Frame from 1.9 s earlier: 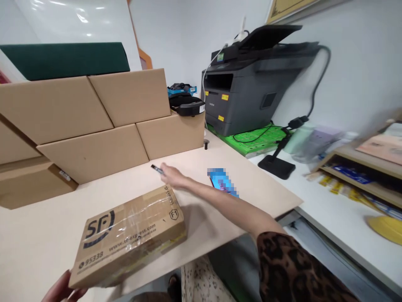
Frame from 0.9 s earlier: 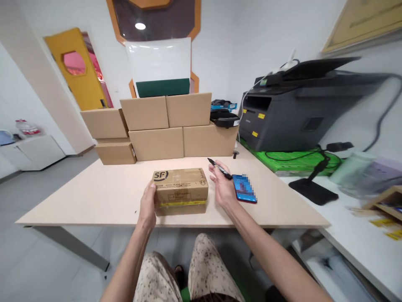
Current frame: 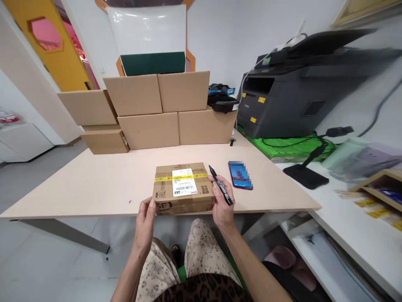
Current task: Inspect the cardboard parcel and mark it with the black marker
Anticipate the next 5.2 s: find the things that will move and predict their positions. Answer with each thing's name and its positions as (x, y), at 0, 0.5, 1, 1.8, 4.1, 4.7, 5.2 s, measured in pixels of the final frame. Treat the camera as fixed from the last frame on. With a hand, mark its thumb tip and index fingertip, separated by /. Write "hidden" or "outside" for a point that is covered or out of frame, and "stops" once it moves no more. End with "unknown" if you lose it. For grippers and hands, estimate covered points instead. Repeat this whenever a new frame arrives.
SF Express cardboard parcel with yellow tape: (183, 188) (181, 188) (168, 192) (146, 185) (201, 208) (189, 209) (190, 210)
black marker: (220, 185) (220, 190) (213, 190) (204, 171) stops
left hand: (153, 200)/(156, 198) (154, 202)/(154, 197) (144, 206)/(138, 199) (134, 195)/(125, 197) (139, 216)/(152, 195) (157, 210)/(161, 198) (148, 220)/(136, 197)
right hand: (215, 186)/(217, 179) (215, 192)/(218, 183) (208, 192)/(207, 180) (244, 172)/(247, 167) unknown

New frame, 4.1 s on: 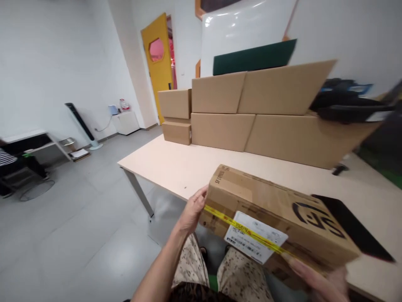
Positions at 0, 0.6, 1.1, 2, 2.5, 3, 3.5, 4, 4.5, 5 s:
SF Express cardboard parcel with yellow tape: (273, 226) (252, 219) (253, 221) (257, 229) (245, 226) (264, 224) (243, 238) (232, 222) (242, 245) (244, 239)
left hand: (203, 198)/(212, 185) (216, 202)/(218, 193) (209, 205)/(195, 181) (221, 224)/(209, 193) (218, 223)/(195, 199) (230, 230)/(223, 212) (184, 201)/(209, 201) (197, 212)/(197, 213) (203, 224)/(202, 201) (215, 232)/(193, 191)

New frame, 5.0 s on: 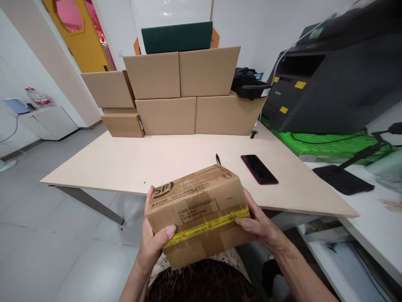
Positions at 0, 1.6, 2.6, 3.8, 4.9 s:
SF Express cardboard parcel with yellow tape: (198, 215) (204, 208) (219, 205) (237, 225) (235, 209)
left hand: (171, 222)/(149, 189) (166, 235)/(145, 204) (194, 225)/(169, 198) (166, 201)/(176, 179) (170, 181)/(175, 161)
right hand: (239, 219)/(229, 183) (267, 224)/(246, 197) (254, 214)/(252, 199) (266, 219)/(274, 186) unknown

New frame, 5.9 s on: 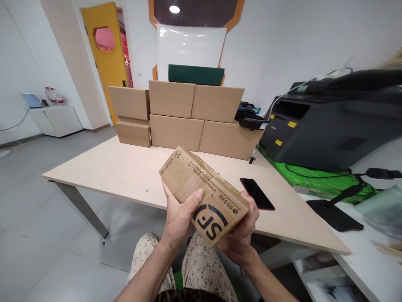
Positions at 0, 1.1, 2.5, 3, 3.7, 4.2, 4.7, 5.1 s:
SF Express cardboard parcel with yellow tape: (203, 195) (195, 183) (194, 189) (190, 195) (201, 209) (210, 211) (213, 229) (216, 217)
left hand: (198, 188)/(165, 171) (180, 193)/(178, 189) (188, 192)/(169, 176) (183, 211)/(174, 190) (187, 208)/(180, 182) (195, 229)/(176, 173) (201, 251)/(206, 190) (186, 235)/(186, 185)
right hand: (209, 218)/(244, 202) (219, 203)/(224, 173) (207, 212)/(214, 194) (207, 223)/(213, 196) (221, 215)/(223, 175) (226, 236)/(239, 175) (228, 258)/(248, 197) (237, 246)/(251, 189)

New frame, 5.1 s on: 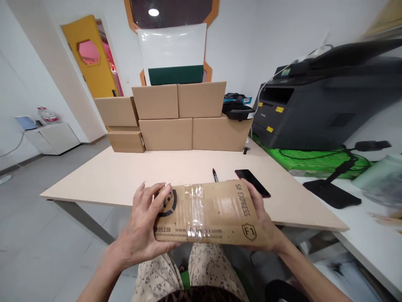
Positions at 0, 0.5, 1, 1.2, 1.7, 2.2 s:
SF Express cardboard parcel with yellow tape: (206, 214) (173, 175) (186, 180) (188, 181) (194, 181) (193, 181)
black marker: (215, 175) (215, 175) (221, 174) (241, 156) (202, 143) (222, 144)
left hand: (178, 236)/(171, 187) (168, 190)/(151, 166) (177, 190)/(155, 161) (179, 192)/(156, 164) (183, 195)/(162, 163) (183, 185)/(163, 161)
right hand: (230, 239)/(238, 181) (228, 184)/(218, 181) (221, 181)/(220, 184) (247, 160)/(244, 158) (212, 153)/(212, 157) (229, 162)/(225, 158)

